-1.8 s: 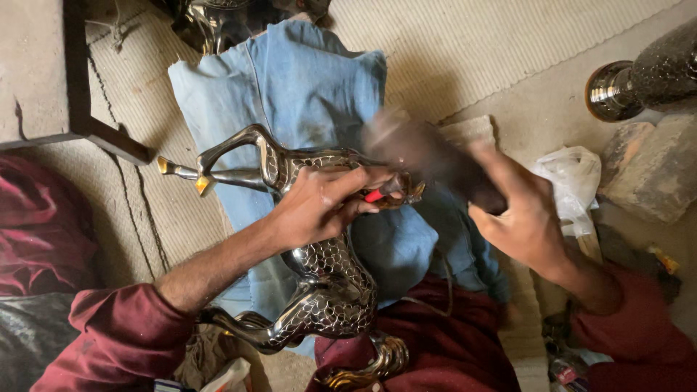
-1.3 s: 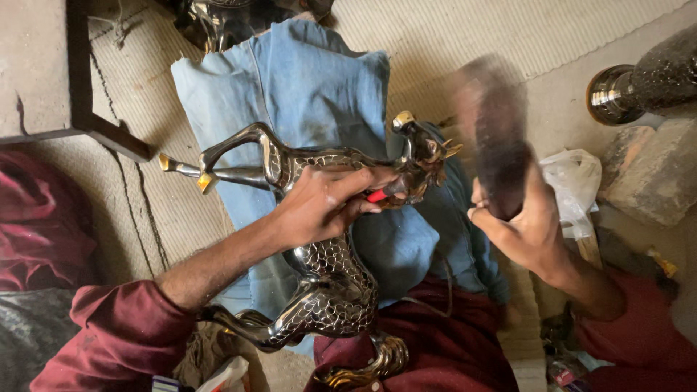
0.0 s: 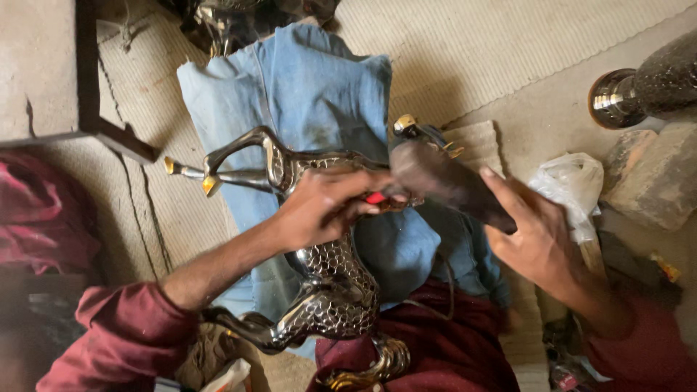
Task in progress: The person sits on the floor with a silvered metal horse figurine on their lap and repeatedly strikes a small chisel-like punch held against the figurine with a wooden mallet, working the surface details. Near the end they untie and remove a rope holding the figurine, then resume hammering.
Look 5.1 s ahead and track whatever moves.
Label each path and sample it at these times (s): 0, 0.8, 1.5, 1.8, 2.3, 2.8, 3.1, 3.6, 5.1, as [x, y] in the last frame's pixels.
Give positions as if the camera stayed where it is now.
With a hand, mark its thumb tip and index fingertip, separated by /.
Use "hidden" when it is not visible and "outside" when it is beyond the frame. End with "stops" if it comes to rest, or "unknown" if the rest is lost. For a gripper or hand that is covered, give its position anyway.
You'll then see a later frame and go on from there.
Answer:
dark wooden mallet: [452, 185] [571, 117] [532, 111] [452, 134] [427, 170] [445, 187] [455, 182] [487, 208] [407, 141]
small metal punch with red band: [377, 197] [370, 193] [372, 191] [372, 191] [368, 195] [368, 197] [372, 196] [350, 186] [357, 185]
left hand: [363, 206]/[394, 177] [366, 208]/[372, 176] [363, 208]/[374, 174] [366, 207]/[376, 171] [357, 205]/[376, 179] [362, 206]/[375, 183] [362, 208]/[377, 178] [352, 200]/[364, 169] [354, 200]/[356, 164]
right hand: [494, 216]/[489, 170] [474, 193]/[529, 136] [469, 184]/[516, 127] [459, 185]/[466, 150] [479, 197]/[462, 144] [510, 210]/[477, 167] [497, 211]/[495, 156] [448, 221]/[469, 207] [465, 181]/[449, 123]

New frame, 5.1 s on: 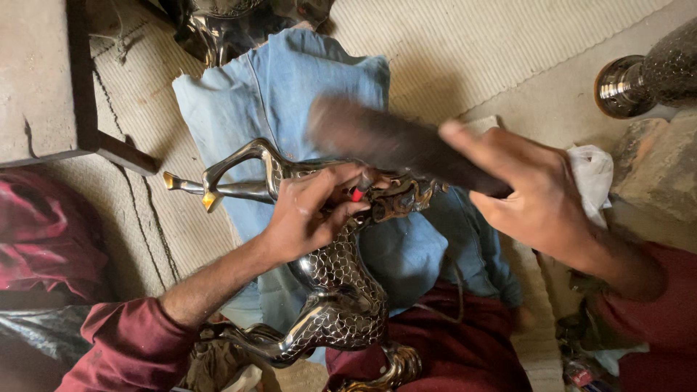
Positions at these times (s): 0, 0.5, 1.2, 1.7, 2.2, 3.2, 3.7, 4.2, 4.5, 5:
dark wooden mallet: [408, 145] [445, 118] [427, 164] [435, 175] [449, 152] [420, 147] [450, 127] [450, 100] [414, 143] [446, 119]
small metal punch with red band: [359, 192] [362, 189] [361, 193] [361, 194] [361, 187] [352, 183] [356, 176] stops
left hand: [357, 206]/[357, 170] [341, 206]/[355, 172] [350, 203]/[365, 175] [356, 204]/[369, 180] [353, 203]/[364, 165] [354, 195]/[366, 165] [353, 195]/[363, 152] [352, 195]/[356, 157] [352, 195]/[355, 158] [354, 195]/[363, 148]
right hand: [470, 182]/[452, 125] [475, 187]/[474, 107] [485, 188]/[466, 136] [512, 189]/[472, 151] [515, 173]/[512, 129] [475, 188]/[453, 126] [480, 163]/[507, 112] [463, 171]/[473, 99] [473, 169]/[443, 119] [470, 181]/[467, 99]

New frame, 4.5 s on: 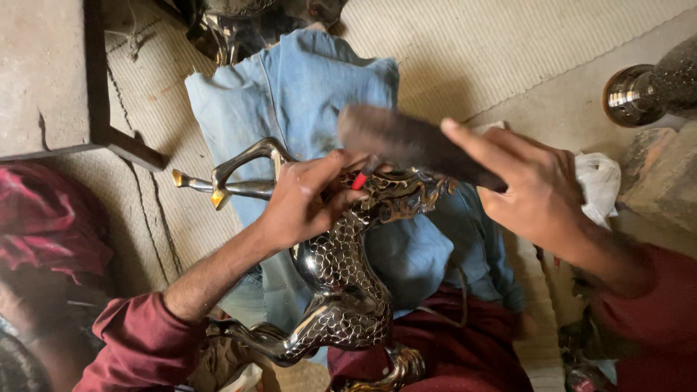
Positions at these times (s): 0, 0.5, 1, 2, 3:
dark wooden mallet: [423, 146] [455, 123] [431, 152] [444, 159] [502, 143]
left hand: [359, 196]/[363, 159] [361, 196]/[372, 150] [362, 192]/[374, 152] [365, 194]/[382, 151] [349, 193]/[359, 149]
right hand: [480, 174]/[452, 123] [477, 186]/[477, 104] [490, 177]/[462, 126] [487, 196]/[476, 141] [465, 201]/[495, 169]

